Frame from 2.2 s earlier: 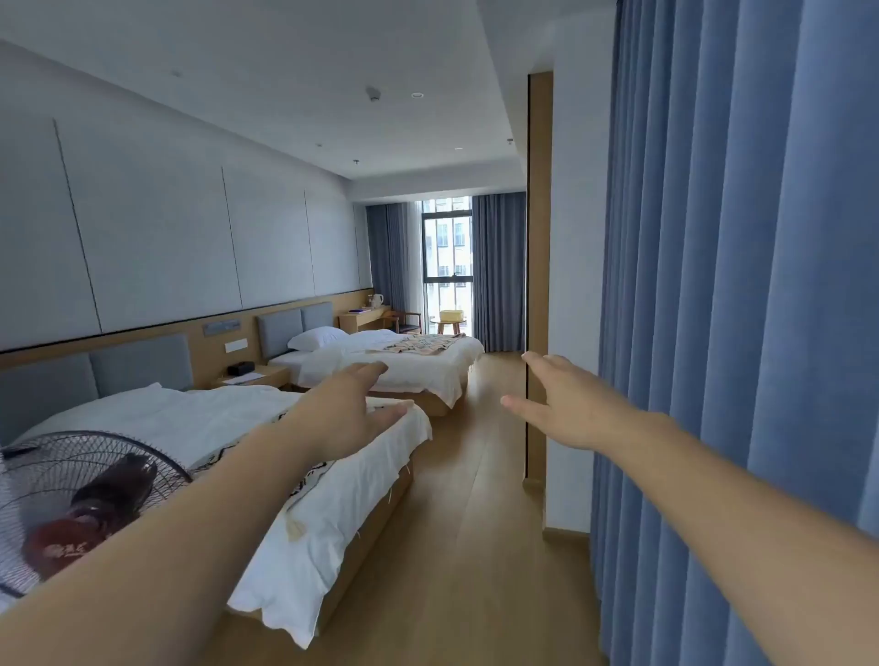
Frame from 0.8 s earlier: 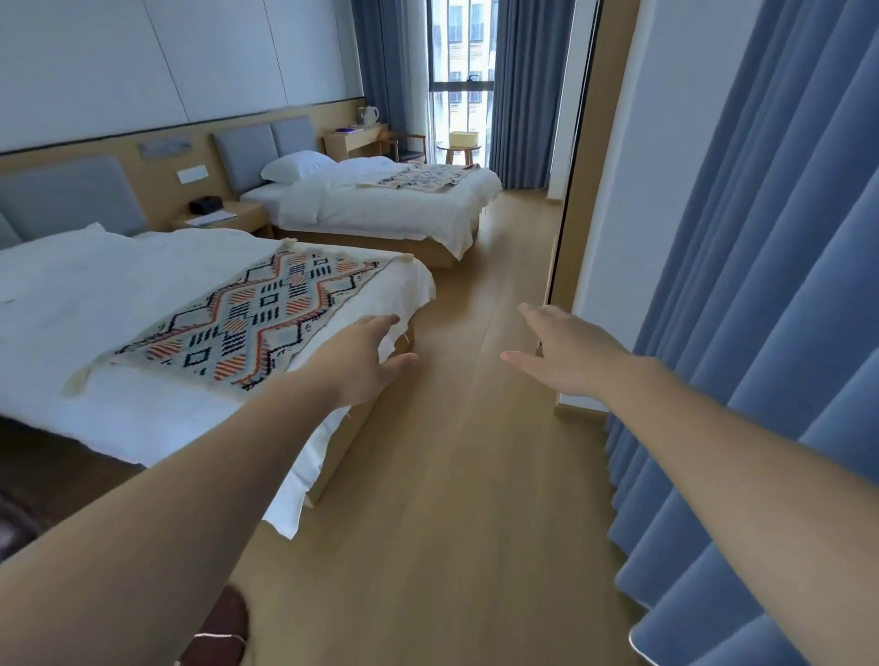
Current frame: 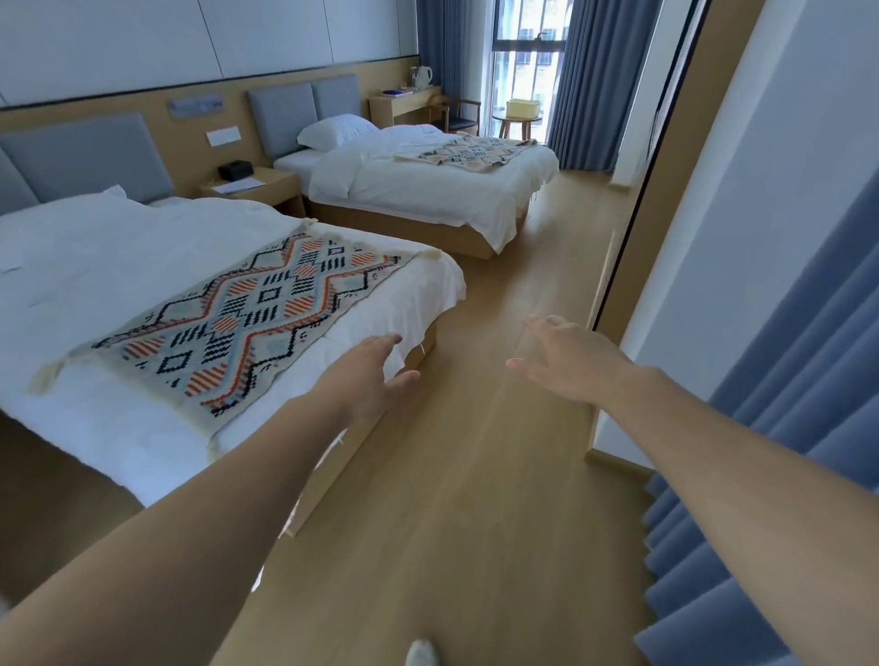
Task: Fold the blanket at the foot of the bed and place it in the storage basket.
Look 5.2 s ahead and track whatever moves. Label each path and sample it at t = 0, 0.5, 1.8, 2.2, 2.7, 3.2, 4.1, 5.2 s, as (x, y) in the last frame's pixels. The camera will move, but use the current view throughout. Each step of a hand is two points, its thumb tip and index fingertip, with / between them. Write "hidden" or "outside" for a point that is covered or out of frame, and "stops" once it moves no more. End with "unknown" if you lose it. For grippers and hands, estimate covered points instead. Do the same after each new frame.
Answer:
patterned woven blanket with tassels: (247, 319) (247, 319) (247, 319) (247, 319) (247, 319) (247, 319) (247, 319) (313, 294)
left hand: (418, 370)/(397, 328) (391, 291)/(377, 268) (387, 217)/(374, 214) (357, 213)/(346, 211) (338, 209)/(325, 210) (332, 216)/(319, 218) (316, 266)/(301, 265) (292, 243)/(280, 237)
right hand: (507, 358)/(526, 321) (460, 281)/(476, 260) (428, 204)/(428, 200) (392, 197)/(393, 196) (365, 193)/(362, 193) (351, 204)/(347, 205) (308, 247)/(301, 241) (319, 220)/(321, 223)

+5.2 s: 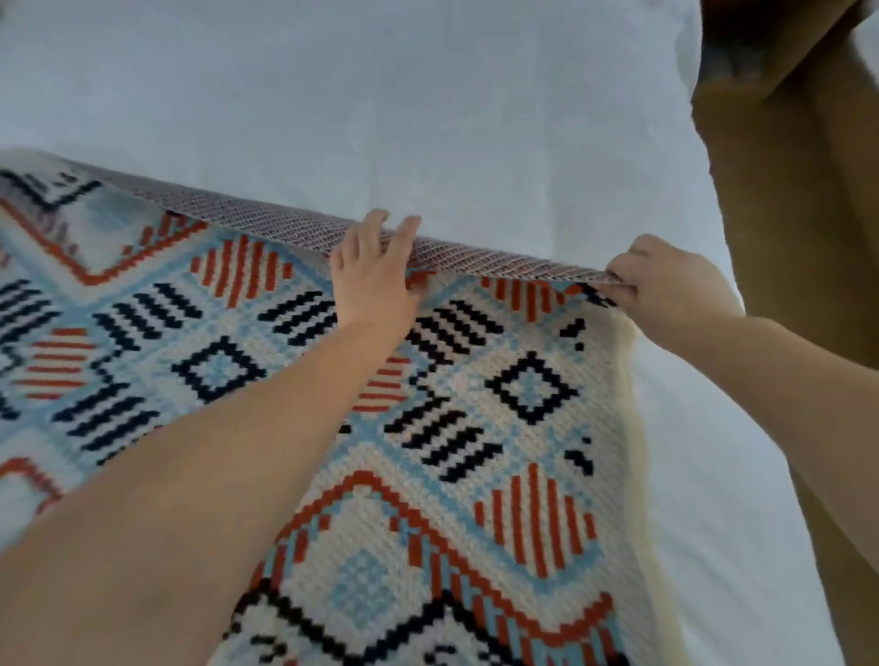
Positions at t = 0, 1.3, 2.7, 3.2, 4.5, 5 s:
patterned woven blanket with tassels: (371, 412) (318, 505) outside (112, 513) (86, 482) (75, 481)
left hand: (421, 277)/(411, 228) outside outside outside outside outside
right hand: (602, 271)/(611, 272) outside outside outside (3, 414)/(14, 358) (10, 348)/(41, 345)

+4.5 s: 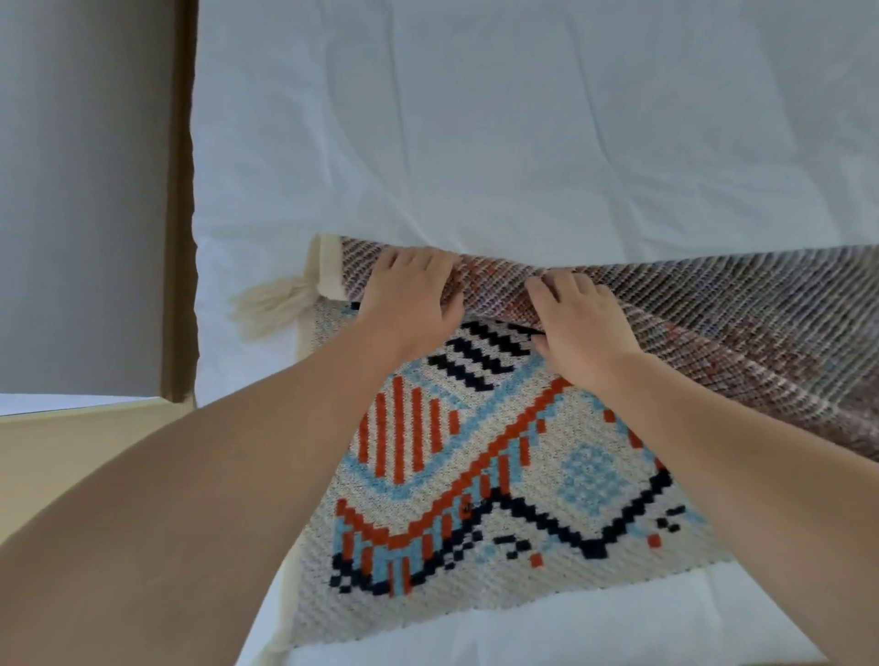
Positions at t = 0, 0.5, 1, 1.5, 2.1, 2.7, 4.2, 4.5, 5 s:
patterned woven blanket with tassels: (536, 405) (553, 401) (556, 401) (554, 412) (569, 418) (620, 424) (716, 482) (765, 466) (799, 410)
left hand: (459, 285)/(448, 261) (451, 267)/(471, 229) (509, 308)/(524, 273) (528, 260)/(527, 245) (511, 336)/(499, 242) (419, 347)/(455, 333) (525, 660)/(545, 593) (718, 613)/(730, 561) (817, 535)/(811, 511)
right hand: (536, 333)/(530, 275) (591, 251)/(579, 252) (586, 254)/(572, 272) (543, 316)/(550, 256) (584, 286)/(571, 268) (517, 371)/(502, 290) (796, 638)/(726, 560) outside outside

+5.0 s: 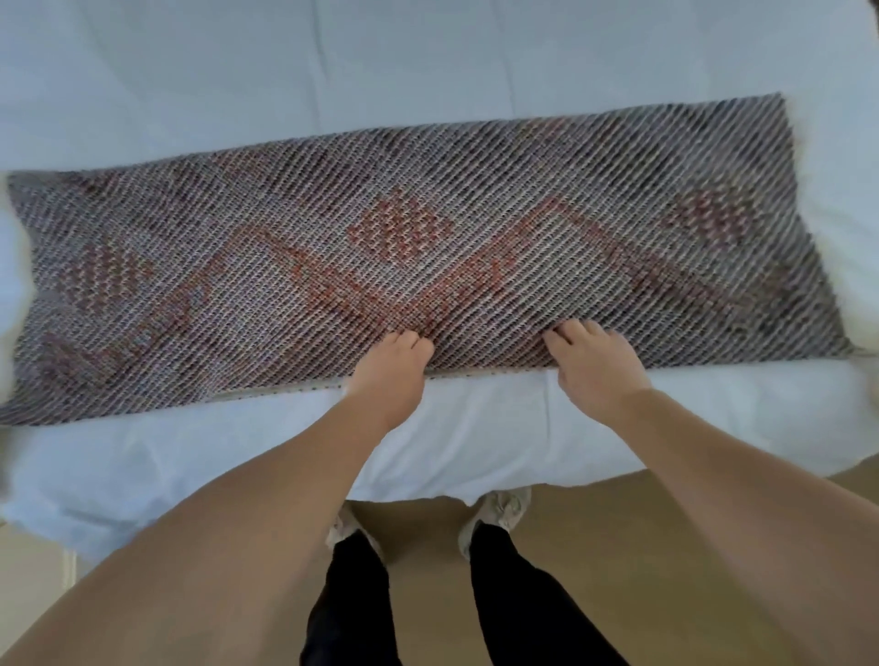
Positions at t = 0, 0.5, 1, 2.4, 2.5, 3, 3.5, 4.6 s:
patterned woven blanket with tassels: (419, 261) (408, 258) (471, 254) (614, 174) (605, 177) (456, 268) (166, 419) (29, 303)
left hand: (415, 363)/(426, 348) (447, 372)/(456, 362) (603, 311)/(588, 268) outside outside (705, 355)/(715, 377) (130, 640)/(165, 639) outside
right hand: (564, 361)/(548, 332) (573, 347)/(565, 332) (673, 270)/(673, 226) outside outside outside outside outside

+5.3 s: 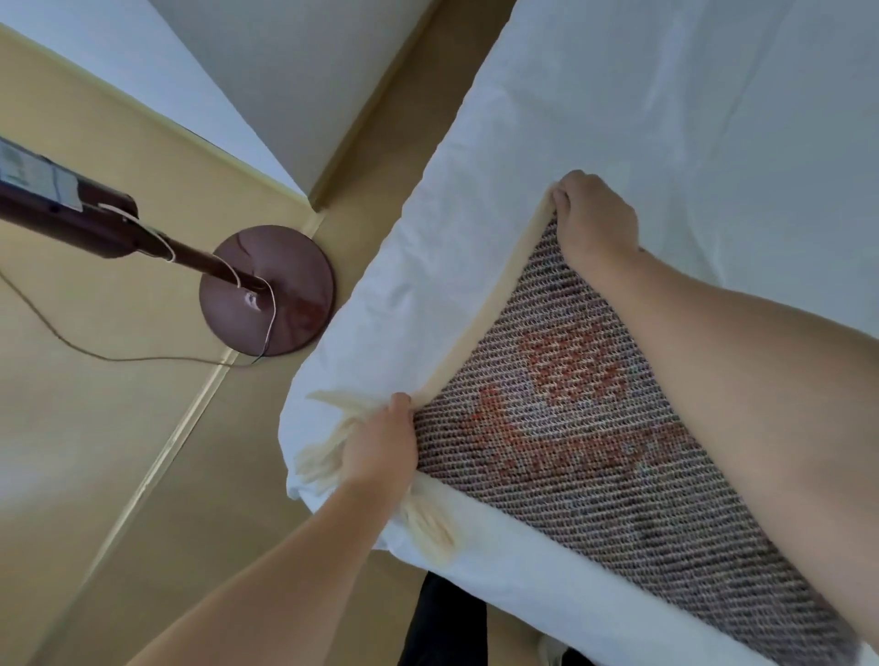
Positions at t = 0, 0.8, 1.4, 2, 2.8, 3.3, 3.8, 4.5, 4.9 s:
patterned woven blanket with tassels: (577, 439) (640, 426) (640, 426) (690, 445) (624, 418) (598, 399) (558, 384) (574, 377) (574, 377)
left hand: (401, 412)/(403, 407) (572, 390)/(552, 333) (665, 422)/(645, 361) (693, 528)/(678, 465) (640, 513)/(644, 455) (534, 461)/(537, 411) (432, 421)/(439, 361) (564, 288)/(564, 239) (548, 345)/(545, 288)
right hand: (566, 183)/(569, 191) (677, 340)/(713, 299) (794, 447)/(830, 410) (850, 570)/outside (714, 407)/(718, 411) (660, 286)/(704, 214) (544, 243)/(586, 197) (648, 312)/(703, 297) (573, 392)/(625, 373)

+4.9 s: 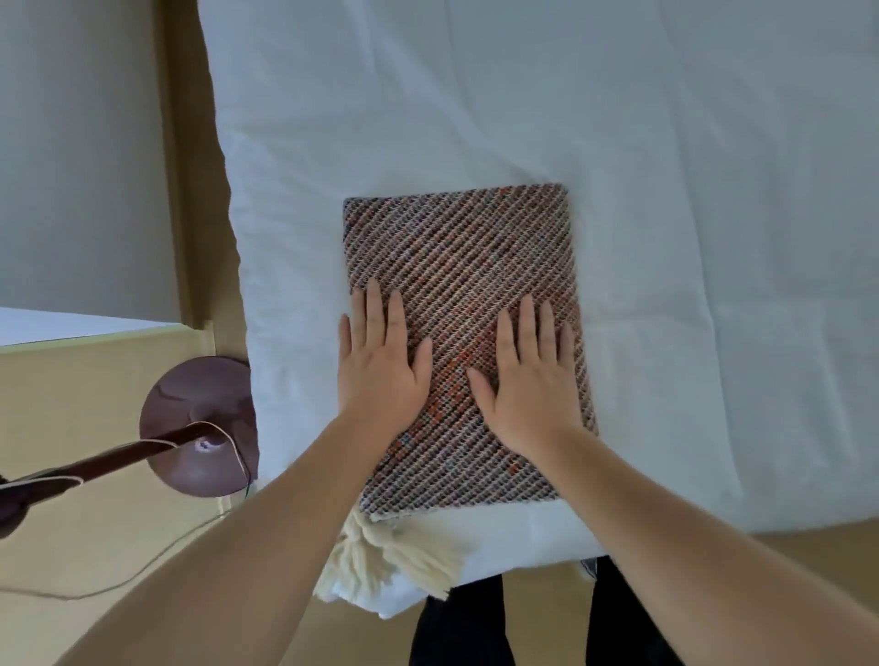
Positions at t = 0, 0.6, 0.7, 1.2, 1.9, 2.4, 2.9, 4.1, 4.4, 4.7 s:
patterned woven blanket with tassels: (463, 350) (465, 350) (471, 353) (546, 372) hidden hidden hidden hidden hidden hidden
left hand: (425, 339)/(389, 290) (408, 339)/(359, 306) (395, 320)/(366, 316) (464, 317)/(434, 312) unknown
right hand: (472, 364)/(509, 311) (538, 362)/(583, 323) (545, 324)/(573, 303) (646, 325)/(649, 311) unknown

